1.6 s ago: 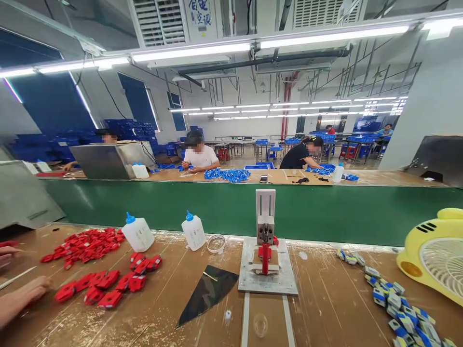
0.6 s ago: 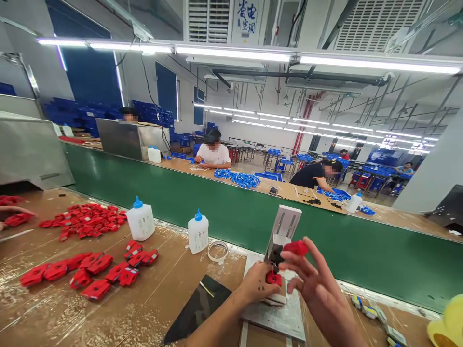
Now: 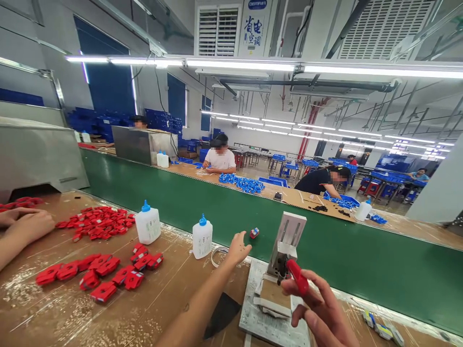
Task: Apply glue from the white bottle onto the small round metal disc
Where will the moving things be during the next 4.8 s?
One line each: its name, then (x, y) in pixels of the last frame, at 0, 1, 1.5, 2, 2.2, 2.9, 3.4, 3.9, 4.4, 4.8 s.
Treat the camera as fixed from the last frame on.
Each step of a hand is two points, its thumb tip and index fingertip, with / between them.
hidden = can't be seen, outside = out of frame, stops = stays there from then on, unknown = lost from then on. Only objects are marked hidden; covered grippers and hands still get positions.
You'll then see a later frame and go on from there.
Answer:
white glue bottle with blue nozzle: (203, 239) (204, 235) (175, 323) outside outside outside outside outside outside outside
small red, white and blue toy: (255, 233) (345, 246) stops
left hand: (249, 244)/(248, 234) (211, 236)/(202, 230) (184, 319)/(180, 293) unknown

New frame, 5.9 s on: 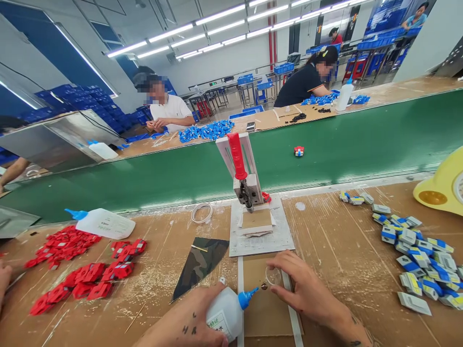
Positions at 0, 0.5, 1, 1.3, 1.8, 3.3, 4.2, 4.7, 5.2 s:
white glue bottle with blue nozzle: (226, 314) (227, 314) (223, 309) (207, 309) (192, 302) (161, 215) (153, 223) (198, 324) (223, 320)
small round clear dish: (273, 276) (271, 282) (266, 288) (269, 287) (264, 288) (266, 288) (271, 277) (272, 274) (268, 280)
left hand: outside/(226, 306) (221, 345)/(227, 310) (224, 341)/(227, 307) (215, 334)/(216, 304) (192, 322)/(201, 274) (170, 206)/(152, 209) (162, 216)/(149, 215) outside/(204, 298) outside/(233, 318)
right hand: (275, 286)/(263, 269) (278, 290)/(260, 275) (271, 293)/(257, 285) (275, 291)/(260, 285) (271, 293)/(259, 288) (270, 288)/(258, 282) (277, 282)/(262, 267) (276, 278)/(264, 265) (273, 287)/(259, 274)

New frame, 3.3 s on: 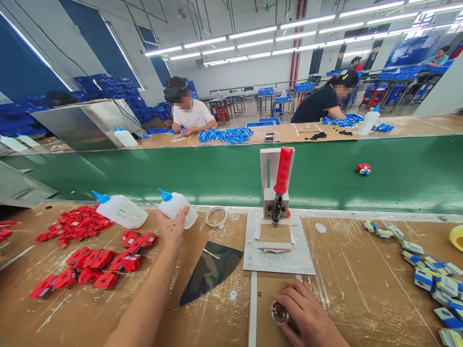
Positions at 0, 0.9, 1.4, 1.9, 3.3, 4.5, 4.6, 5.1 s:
white glue bottle with blue nozzle: (178, 210) (172, 217) (212, 339) (236, 340) hidden (241, 311) stops
small round clear dish: (280, 311) (289, 300) (291, 298) (285, 304) (280, 309) stops
left hand: (189, 203)/(170, 203) (182, 213)/(169, 209) outside/(216, 310) outside/(246, 340) unknown
right hand: (283, 312)/(271, 302) (293, 307)/(279, 287) (294, 302)/(282, 284) (289, 312)/(275, 294) (284, 317)/(273, 291) (303, 300)/(305, 290) (303, 301)/(306, 292) (303, 306)/(307, 296)

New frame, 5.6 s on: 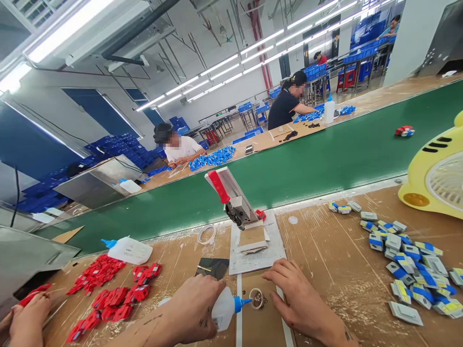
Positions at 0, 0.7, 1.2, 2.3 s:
left hand: (204, 333)/(215, 308) (203, 328)/(213, 307) (203, 330)/(213, 309) outside/(224, 318)

